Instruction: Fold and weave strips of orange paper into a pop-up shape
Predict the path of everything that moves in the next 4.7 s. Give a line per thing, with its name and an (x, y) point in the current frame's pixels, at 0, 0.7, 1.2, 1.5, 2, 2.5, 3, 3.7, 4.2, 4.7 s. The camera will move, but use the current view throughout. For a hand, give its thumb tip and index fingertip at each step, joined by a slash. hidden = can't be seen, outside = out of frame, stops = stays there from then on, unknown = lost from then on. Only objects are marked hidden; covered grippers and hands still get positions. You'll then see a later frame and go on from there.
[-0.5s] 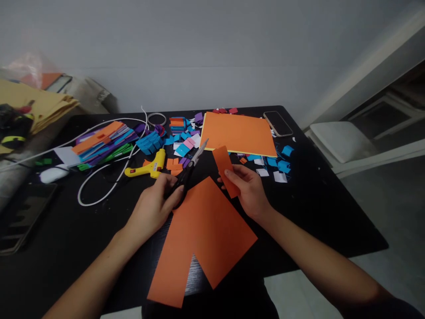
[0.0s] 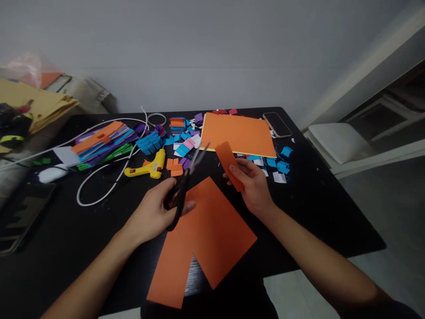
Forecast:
black-handled scissors: (187, 175) (195, 192) (195, 193) (195, 193) (196, 192) (194, 192) (190, 186) (191, 184) (197, 192) (195, 193)
folded orange paper strip: (229, 165) (222, 175) (220, 174) (220, 175) (220, 176) (230, 186) (217, 192) (226, 161) (219, 170) (218, 173)
left hand: (190, 202)/(178, 199) (179, 206)/(175, 206) (178, 207)/(174, 209) (183, 204)/(174, 211) (183, 204)/(173, 212) (185, 206)/(170, 216) (193, 206)/(175, 212) (190, 202)/(173, 204) (186, 205)/(178, 208) (184, 202)/(175, 207)
right hand: (230, 166)/(233, 162) (224, 178)/(228, 172) (225, 180)/(227, 173) (225, 180)/(227, 173) (226, 179)/(227, 173) (223, 179)/(227, 173) (218, 185)/(221, 179) (229, 169)/(230, 164) (224, 178)/(227, 172) (225, 181)/(229, 173)

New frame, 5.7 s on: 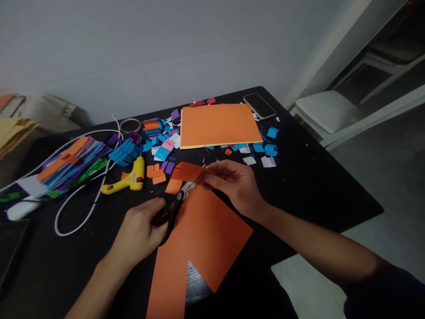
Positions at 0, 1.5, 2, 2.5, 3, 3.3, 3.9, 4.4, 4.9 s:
black-handled scissors: (179, 197) (151, 181) (179, 193) (183, 194) (183, 194) (183, 193) (183, 193) (171, 185) (164, 184)
folded orange paper strip: (193, 174) (190, 203) (201, 178) (203, 175) (203, 175) (203, 176) (202, 178) (203, 178) (198, 189)
left hand: (167, 214)/(157, 225) (185, 207)/(178, 208) (184, 216)/(162, 224) (168, 219)/(161, 221) (168, 219)/(162, 222) (168, 217)/(164, 221) (168, 215)/(164, 221) (171, 210)/(158, 224) (173, 203)/(163, 216)
right hand: (205, 178)/(206, 171) (189, 204)/(192, 197) (202, 177)/(206, 172) (204, 175)/(205, 170) (204, 174)/(206, 170) (203, 174)/(206, 170) (204, 174)/(206, 171) (203, 177)/(203, 167) (198, 190)/(194, 179)

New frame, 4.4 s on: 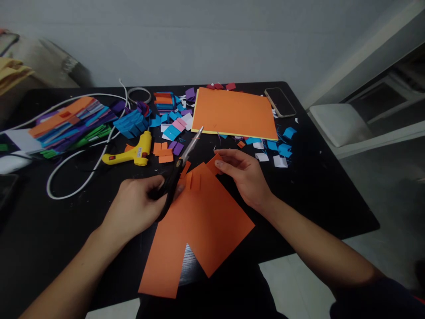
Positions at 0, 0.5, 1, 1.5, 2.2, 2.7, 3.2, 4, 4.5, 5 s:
black-handled scissors: (179, 166) (172, 164) (174, 168) (183, 171) (177, 161) (153, 175) (119, 207) (108, 215) stops
folded orange paper strip: (214, 165) (209, 175) (203, 181) (205, 181) (201, 183) (200, 180) (198, 183) (198, 178) stops
small slit orange paper piece: (195, 182) (195, 182) (195, 182) (195, 182) (195, 182) (195, 182) (195, 182) (189, 181) (187, 180) (180, 178)
left hand: (175, 191)/(160, 203) (179, 185)/(166, 196) (187, 186)/(178, 199) (184, 192)/(166, 196) (176, 180)/(165, 179) (150, 191)/(139, 189) (114, 223)/(102, 218) (192, 186)/(191, 193) (187, 187)/(189, 192) (176, 177)/(175, 182)
right hand: (216, 163)/(216, 153) (209, 176)/(205, 164) (205, 181)/(206, 169) (206, 179)/(204, 171) (201, 183)/(209, 178) (203, 177)/(209, 168) (197, 186)/(203, 176) (192, 193)/(199, 189) (195, 190)/(197, 193) (197, 185)/(198, 181)

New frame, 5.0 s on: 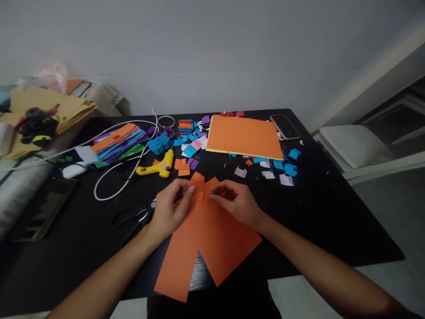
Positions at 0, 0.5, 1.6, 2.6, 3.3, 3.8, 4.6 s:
small slit orange paper piece: (197, 188) (183, 173) (184, 170) (214, 190) (207, 190) (207, 192) (210, 192)
left hand: (194, 188)/(192, 192) (183, 173)/(182, 179) (186, 177)/(181, 180) (207, 202)/(214, 200) (205, 193)/(195, 191) (208, 197)/(198, 192) (208, 196)/(204, 200)
right hand: (209, 196)/(210, 193) (209, 202)/(201, 197) (214, 192)/(210, 189) (212, 193)/(209, 191) (214, 192)/(211, 194) stops

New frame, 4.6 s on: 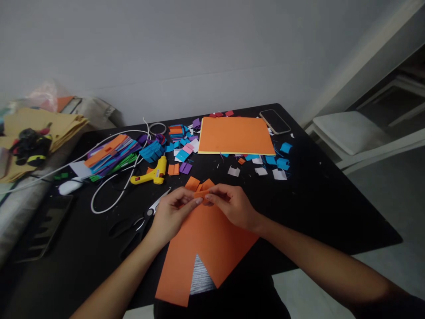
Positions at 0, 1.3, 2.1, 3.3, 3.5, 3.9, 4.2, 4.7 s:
folded orange paper strip: hidden (203, 193) (203, 193) (203, 192) (209, 193) (214, 192) (211, 193) (209, 192)
small orange paper piece: (193, 183) (193, 183) (193, 183) (185, 183) (186, 185) (190, 192) (197, 198) (201, 197)
small slit orange paper piece: (201, 195) (170, 168) hidden (174, 169) stops
left hand: (202, 199)/(198, 203) (173, 166)/(172, 165) (186, 177)/(185, 177) (188, 187)/(180, 198) (189, 188)/(181, 198) (196, 194)/(192, 193) (203, 202)/(204, 194) (207, 205)/(211, 189)
right hand: (205, 196)/(203, 198) (206, 194)/(205, 194) (204, 204)/(197, 188) (215, 195)/(208, 196) (218, 189)/(210, 193) (214, 195)/(209, 189) (210, 199)/(202, 190) (208, 195)/(203, 183)

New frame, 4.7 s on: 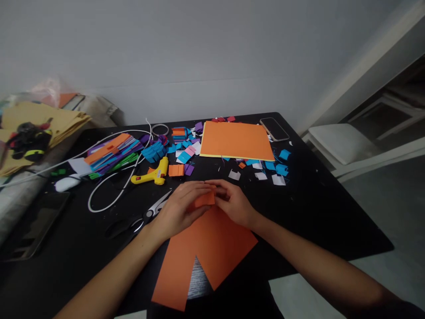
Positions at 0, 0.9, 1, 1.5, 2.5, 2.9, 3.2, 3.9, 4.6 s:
small orange paper piece: (204, 198) (196, 190) (196, 190) (200, 192) (204, 193) (203, 191) (205, 192) (206, 199) (205, 201)
left hand: (209, 207)/(213, 191) (202, 194)/(192, 187) (200, 192)/(193, 188) (200, 194)/(196, 181) (201, 193)/(200, 195) (202, 196)/(201, 198) (200, 195)/(199, 195) (210, 212)/(208, 184) (211, 210)/(212, 190)
right hand: (209, 197)/(204, 185) (210, 191)/(208, 187) (210, 191)/(209, 187) (210, 193)/(206, 189) (214, 193)/(208, 187) (210, 199)/(213, 188) (212, 195)/(213, 181) (210, 198)/(211, 188) (208, 203)/(208, 194)

